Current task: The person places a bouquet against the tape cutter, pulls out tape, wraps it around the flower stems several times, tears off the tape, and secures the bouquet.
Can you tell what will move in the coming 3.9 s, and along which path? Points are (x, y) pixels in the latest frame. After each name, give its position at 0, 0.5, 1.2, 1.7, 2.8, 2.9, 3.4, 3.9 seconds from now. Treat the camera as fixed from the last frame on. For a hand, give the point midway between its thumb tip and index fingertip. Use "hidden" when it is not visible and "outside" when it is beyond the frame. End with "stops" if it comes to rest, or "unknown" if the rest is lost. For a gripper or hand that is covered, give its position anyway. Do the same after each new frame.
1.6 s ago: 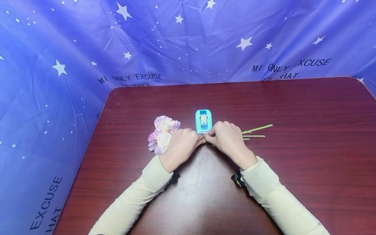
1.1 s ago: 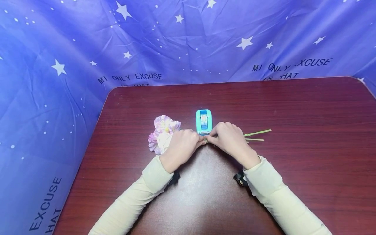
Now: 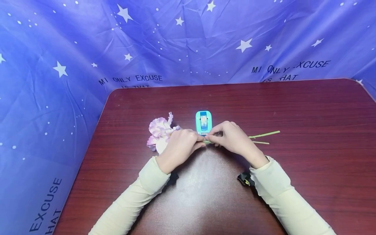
pink flower bouquet with green stems: (163, 134) (163, 133) (164, 133) (166, 131) (164, 129) (163, 129) (162, 127) (164, 121)
left hand: (210, 144) (209, 144) (210, 142) (209, 142) (207, 138) (206, 138) (203, 137) (203, 136)

